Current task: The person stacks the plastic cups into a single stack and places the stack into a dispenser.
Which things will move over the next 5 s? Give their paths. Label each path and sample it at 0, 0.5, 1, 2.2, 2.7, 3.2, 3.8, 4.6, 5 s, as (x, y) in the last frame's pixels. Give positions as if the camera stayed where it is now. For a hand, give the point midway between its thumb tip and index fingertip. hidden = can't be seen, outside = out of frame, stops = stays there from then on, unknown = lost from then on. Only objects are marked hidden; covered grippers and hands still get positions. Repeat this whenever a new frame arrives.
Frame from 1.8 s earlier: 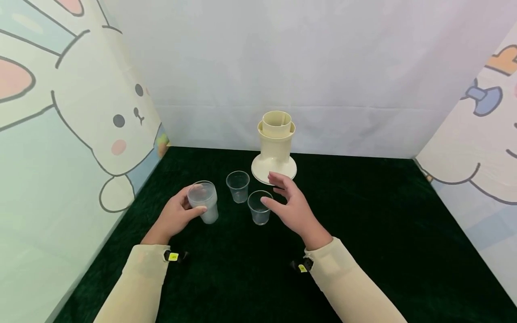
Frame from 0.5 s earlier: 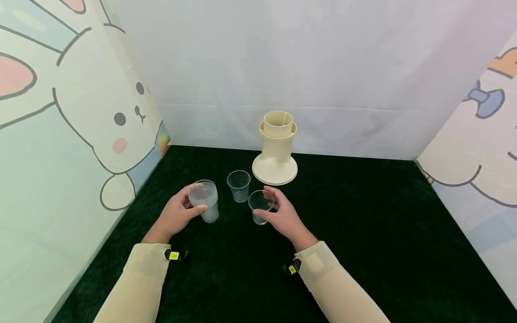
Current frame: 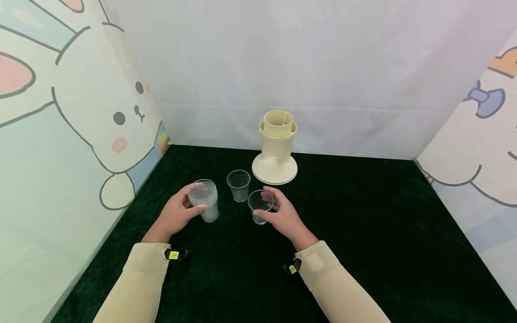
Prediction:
clear plastic cup: (260, 206) (260, 205) (261, 201) (237, 183) (226, 174) (216, 169) (200, 163) (196, 177) (200, 182)
right hand: (259, 200) (259, 198) (259, 192) (235, 170) (222, 160) (210, 154) (192, 148) (189, 166) (194, 171)

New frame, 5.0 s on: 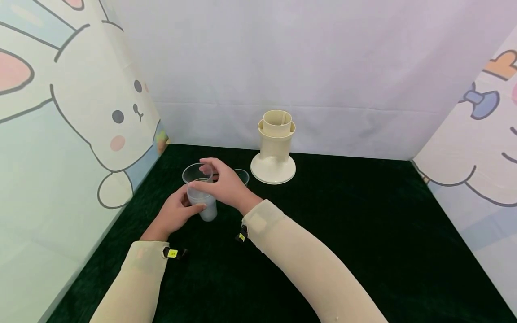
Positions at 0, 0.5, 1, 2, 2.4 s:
clear plastic cup: (200, 181) (201, 190) (203, 193) (203, 194) hidden
right hand: (193, 170) (194, 180) (199, 184) (204, 184) (209, 177)

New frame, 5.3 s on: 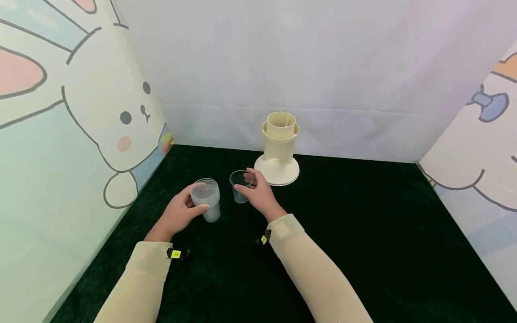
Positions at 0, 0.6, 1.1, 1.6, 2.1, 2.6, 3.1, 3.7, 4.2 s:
clear plastic cup: (241, 186) (241, 181) (235, 175) (226, 169) (206, 173) (199, 173) (201, 179) (205, 187) (206, 192)
right hand: (240, 176) (240, 171) (234, 163) (223, 156) (201, 161) (194, 163) (196, 170) (201, 179) (205, 185)

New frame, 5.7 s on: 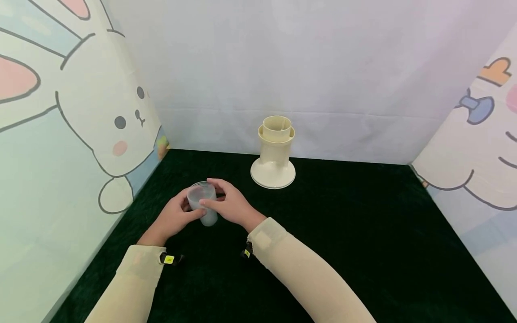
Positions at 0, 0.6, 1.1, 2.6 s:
stack of clear plastic cups: (204, 205) (204, 204) (218, 195) (281, 113)
left hand: (201, 198) (193, 196) (208, 186) (278, 90)
right hand: (202, 190) (204, 194) (218, 184) (289, 92)

